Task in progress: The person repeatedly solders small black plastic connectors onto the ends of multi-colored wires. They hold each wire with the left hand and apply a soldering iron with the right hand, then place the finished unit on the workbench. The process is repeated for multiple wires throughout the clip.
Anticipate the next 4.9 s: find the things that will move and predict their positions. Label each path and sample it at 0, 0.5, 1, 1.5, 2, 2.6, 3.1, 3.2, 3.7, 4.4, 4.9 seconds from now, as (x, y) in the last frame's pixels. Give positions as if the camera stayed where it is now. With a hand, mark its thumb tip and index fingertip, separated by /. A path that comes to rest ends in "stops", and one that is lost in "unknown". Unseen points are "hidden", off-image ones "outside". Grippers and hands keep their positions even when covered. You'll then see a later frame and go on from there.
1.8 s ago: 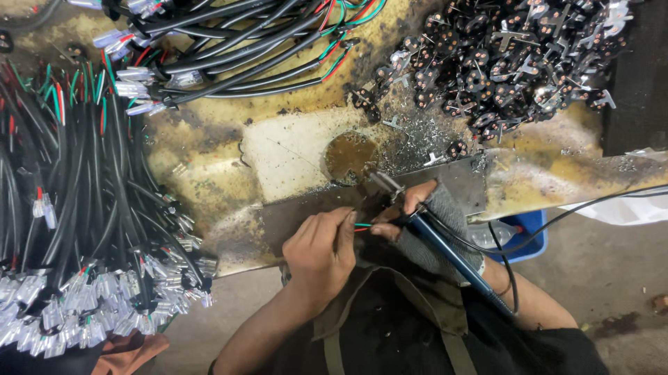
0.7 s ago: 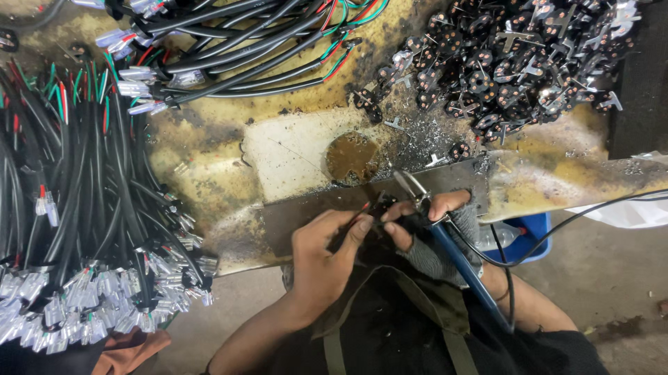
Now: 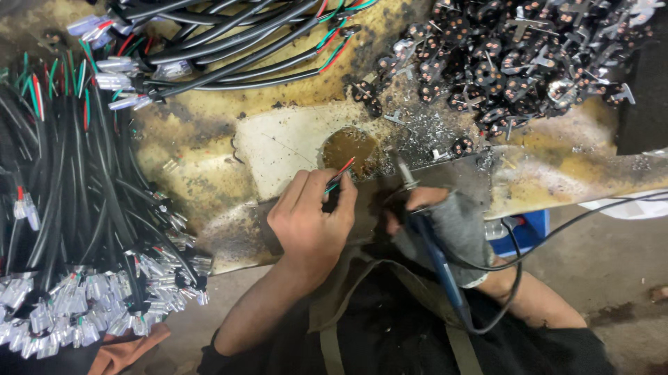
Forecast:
blue-handled soldering iron: (430, 242) (409, 243) (458, 264) (451, 271) (458, 267) (452, 270) (455, 239) (435, 238) (429, 239) (444, 236) (442, 240)
black cable with colored wires: (334, 183) (331, 223) (351, 222) (354, 220) (355, 220) (356, 218) (358, 219) (362, 217) (361, 223) (360, 224) (331, 194)
small black connector with metal tab: (382, 202) (362, 208) (374, 211) (373, 215) (372, 215) (374, 213) (373, 215) (375, 215) hidden hidden (357, 197)
left hand: (347, 177)/(336, 180) (352, 214)/(346, 208) (368, 219)/(359, 214) (369, 219)/(360, 214) (369, 216)/(360, 213) (370, 216)/(362, 214) (371, 215)/(361, 213) (373, 220)/(362, 211) (375, 222)/(362, 214) (376, 222)/(370, 214) (347, 174)/(337, 188)
right hand: (415, 209)/(412, 207) (390, 222)/(392, 212) (412, 229)/(420, 220) (414, 238)/(418, 246) (420, 237)/(421, 249) (424, 237)/(428, 239) (398, 233)/(413, 214) (386, 221)/(412, 205) (397, 221)/(416, 205) (387, 209)/(386, 208) (387, 211)/(400, 207)

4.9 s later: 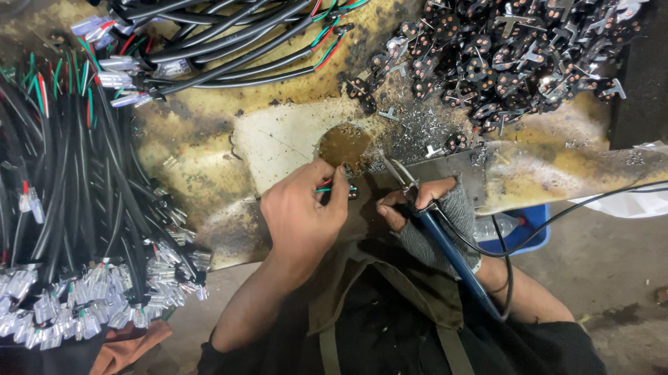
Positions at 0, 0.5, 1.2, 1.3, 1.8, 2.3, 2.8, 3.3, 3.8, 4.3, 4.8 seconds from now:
blue-handled soldering iron: (438, 235) (413, 242) (419, 244) (421, 240) (440, 271) (441, 271) (455, 268) (462, 259) (455, 260) (450, 129) (431, 225)
black cable with colored wires: (326, 189) (344, 225) (362, 217) stops
small black connector with metal tab: (352, 192) (369, 217) (371, 214) stops
left hand: (342, 169)/(332, 182) (360, 212)/(358, 208) (363, 220)/(358, 214) (364, 219)/(356, 213) (368, 216)/(356, 218) (369, 215)/(357, 220) (368, 216)/(355, 216) (368, 216)/(357, 214) stops
right hand: (384, 207)/(396, 203) (379, 231)/(401, 220) (403, 198)/(395, 219) (404, 194)/(391, 217) (415, 234)/(420, 234) (422, 230)/(429, 229) (418, 247)/(425, 247) (424, 233)/(430, 236) (416, 229)/(427, 223) (425, 99)/(436, 85) (431, 207)/(408, 176)

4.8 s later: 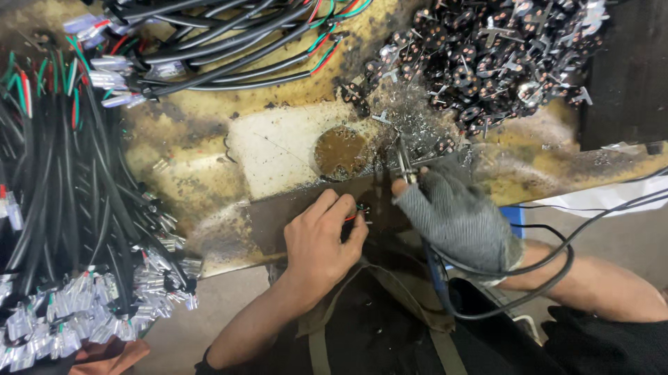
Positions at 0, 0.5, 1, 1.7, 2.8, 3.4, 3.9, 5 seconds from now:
blue-handled soldering iron: (423, 224) (423, 234) (414, 239) (405, 256) (427, 227) (431, 230) (495, 221) (444, 223)
black cable with colored wires: (350, 218) (350, 215) (350, 217) (353, 214) (226, 5) (226, 5) hidden hidden
black cable with colored wires: hidden hidden hidden hidden hidden (125, 174) (398, 200) (370, 221)
small black connector with metal tab: (363, 210) (364, 208) (363, 208) (364, 208) outside outside outside hidden
small black connector with metal tab: hidden hidden hidden (413, 178) (376, 196) stops
left hand: (362, 217)/(351, 212) (361, 217)/(350, 211) (361, 223)/(352, 206) (364, 219)/(351, 214) (260, 157)/(233, 114) (153, 189)/(123, 187) (344, 242)/(358, 225) (372, 226)/(375, 226)
right hand: (422, 206)/(399, 177) (434, 218)/(404, 189) (419, 225)/(388, 193) (401, 217)/(379, 190) (378, 202)/(412, 186) (394, 211)/(400, 192) (444, 193)/(465, 174) (385, 219)/(417, 185)

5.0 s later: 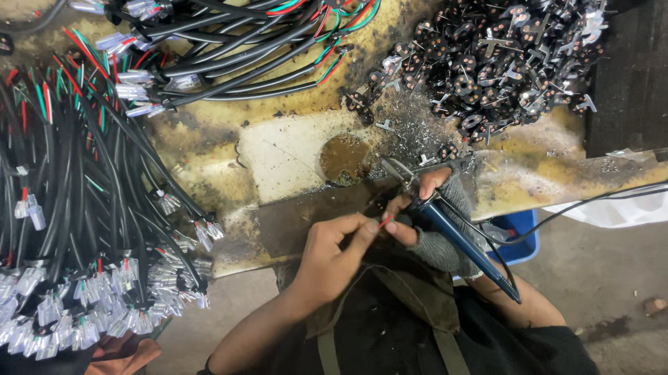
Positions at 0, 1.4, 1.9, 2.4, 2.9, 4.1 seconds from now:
blue-handled soldering iron: (447, 229) (443, 236) (447, 231) (417, 244) (430, 275) (448, 264)
black cable with colored wires: (374, 226) (364, 232) (330, 188) (343, 221) (357, 218) (359, 216)
small black connector with metal tab: (379, 202) (379, 202) (379, 202) (377, 209) (373, 213) (370, 214)
left hand: (375, 231)/(378, 231) (370, 231)/(361, 226) (340, 187)/(329, 184) (360, 220)/(351, 213) (369, 219)/(360, 212) (370, 220)/(361, 212)
right hand: (388, 225)/(420, 192) (384, 222)/(411, 203) (397, 210)/(433, 191) (404, 207)/(394, 226) (409, 250)/(411, 237) (408, 239)/(416, 234)

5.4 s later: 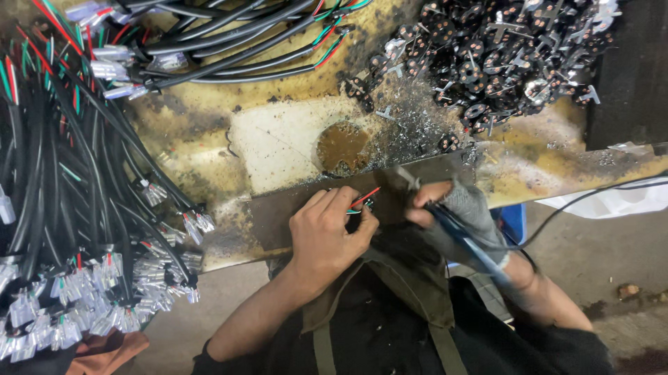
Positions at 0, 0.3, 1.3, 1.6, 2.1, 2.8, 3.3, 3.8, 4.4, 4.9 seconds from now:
blue-handled soldering iron: (455, 231) (431, 217) (431, 224) (425, 237) (411, 248) (434, 268) (435, 271) (443, 267) (436, 273) (451, 261)
black cable with colored wires: (355, 206) (356, 205) (324, 188) (335, 218) (342, 226) (350, 218) stops
small black connector with metal tab: (368, 204) (368, 204) (350, 192) (364, 217) (370, 213) (365, 210) stops
left hand: (365, 209)/(355, 204) (365, 209)/(355, 204) (340, 170)/(332, 182) (353, 202)/(347, 207) (365, 222)/(365, 222) (364, 217)/(354, 218) stops
right hand: (399, 215)/(412, 196) (388, 198)/(413, 184) (382, 204)/(410, 191) (371, 229)/(403, 209) (394, 208)/(389, 218) (397, 245)/(409, 235) (409, 240)/(410, 248) (412, 240)/(416, 237) (405, 244)/(411, 247) (414, 237)/(418, 245)

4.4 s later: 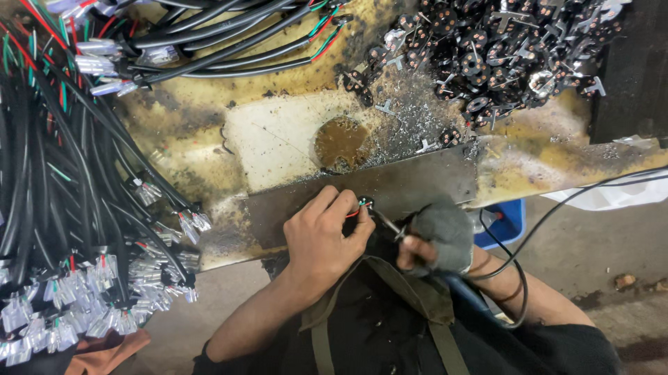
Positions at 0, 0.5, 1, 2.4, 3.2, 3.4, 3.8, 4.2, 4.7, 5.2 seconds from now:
blue-handled soldering iron: (436, 269) (451, 256) (460, 128) (424, 232) (414, 230) (416, 227) (469, 209) (442, 220) (439, 214) (445, 223)
black cable with colored wires: (352, 213) (352, 213) (350, 213) (351, 210) outside outside hidden hidden hidden hidden
black cable with colored wires: hidden hidden hidden hidden hidden (117, 163) (378, 212) (357, 219) (364, 210) (369, 221)
small black connector with metal tab: (365, 203) (365, 204) (364, 203) (363, 198) outside outside outside hidden hidden hidden
small black connector with metal tab: hidden hidden hidden (392, 198) (362, 194) stops
left hand: (364, 210)/(351, 210) (366, 210)/(352, 212) (365, 209)/(351, 211) (361, 208)/(350, 209) (172, 168)/(94, 124) (149, 193)/(131, 193) (328, 259)/(332, 238) (372, 227)/(367, 221) (368, 220)/(366, 210) (371, 221)/(369, 240)
right hand: (405, 240)/(411, 243) (413, 232)/(417, 239) (455, 99)/(454, 81) (378, 212)/(403, 191) (364, 204)/(392, 189) (373, 201)/(393, 190) (417, 203)/(441, 175) (386, 206)/(422, 182) (380, 209)/(411, 181) (384, 223)/(415, 193)

